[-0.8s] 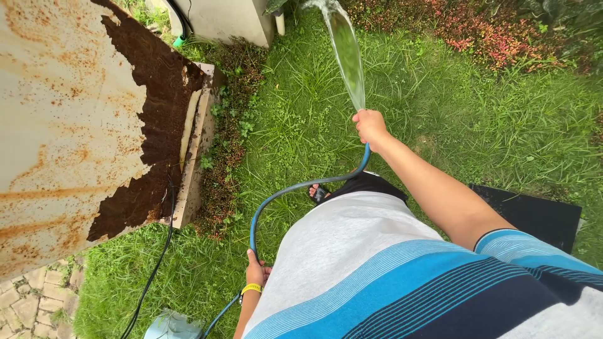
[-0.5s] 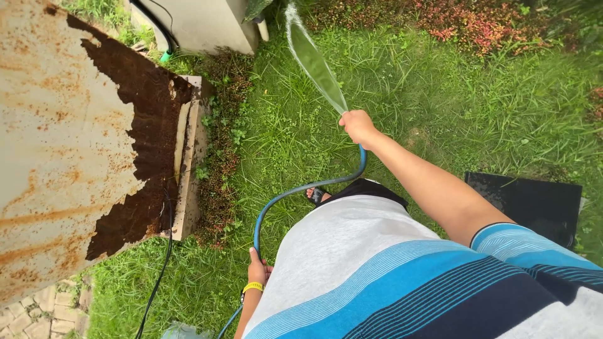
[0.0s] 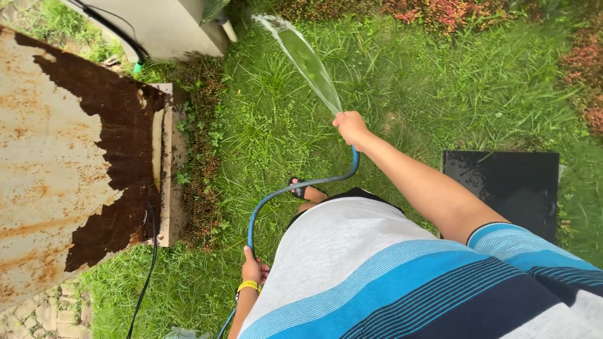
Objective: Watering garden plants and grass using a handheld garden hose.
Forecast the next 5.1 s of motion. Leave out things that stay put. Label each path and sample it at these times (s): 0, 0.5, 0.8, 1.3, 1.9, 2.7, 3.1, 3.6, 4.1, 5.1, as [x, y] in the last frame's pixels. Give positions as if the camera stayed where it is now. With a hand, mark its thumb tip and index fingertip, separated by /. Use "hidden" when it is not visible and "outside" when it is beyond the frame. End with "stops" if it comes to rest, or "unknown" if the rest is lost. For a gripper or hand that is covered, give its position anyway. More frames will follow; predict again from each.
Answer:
blue garden hose: [300, 186] [324, 197] [327, 199] [339, 204] [352, 207] [350, 213] [345, 215] [338, 217] [332, 216] [357, 212]
left hand: [244, 246]/[260, 261] [262, 251]/[277, 267] [263, 253]/[277, 269] [266, 250]/[279, 268] [270, 251]/[281, 270] [271, 256]/[282, 274] [271, 261]/[285, 278] [271, 265]/[286, 281] [268, 267]/[283, 282] [269, 247]/[278, 268]
right hand: [340, 118]/[333, 124] [367, 132]/[360, 141] [379, 137]/[370, 143] [408, 148]/[397, 152] [441, 158]/[430, 160] [433, 157]/[421, 164] [414, 156]/[406, 162] [389, 159]/[383, 168] [385, 153]/[377, 163] [453, 170]/[441, 172]

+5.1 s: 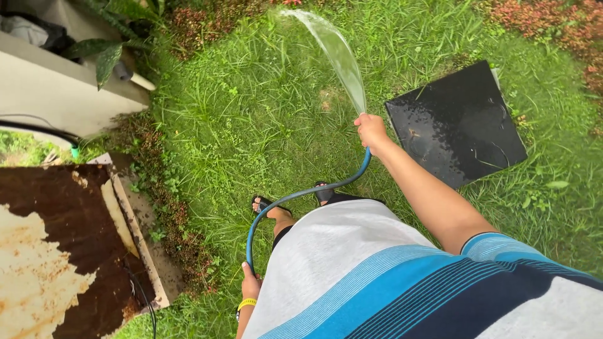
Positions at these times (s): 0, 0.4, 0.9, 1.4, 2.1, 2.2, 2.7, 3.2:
blue garden hose: [303, 193] [313, 187] [325, 177] [329, 175] [327, 176] stops
left hand: [243, 262]/[260, 278] [243, 253]/[258, 271] [245, 244]/[258, 264] [247, 245]/[260, 264] [246, 247]/[262, 266] stops
right hand: [364, 116]/[355, 123] [388, 117]/[378, 121] [418, 108]/[406, 111] [434, 102]/[420, 106] [424, 110]/[414, 109] [421, 111]/[412, 110] [426, 104]/[412, 110] [426, 106]/[412, 111]

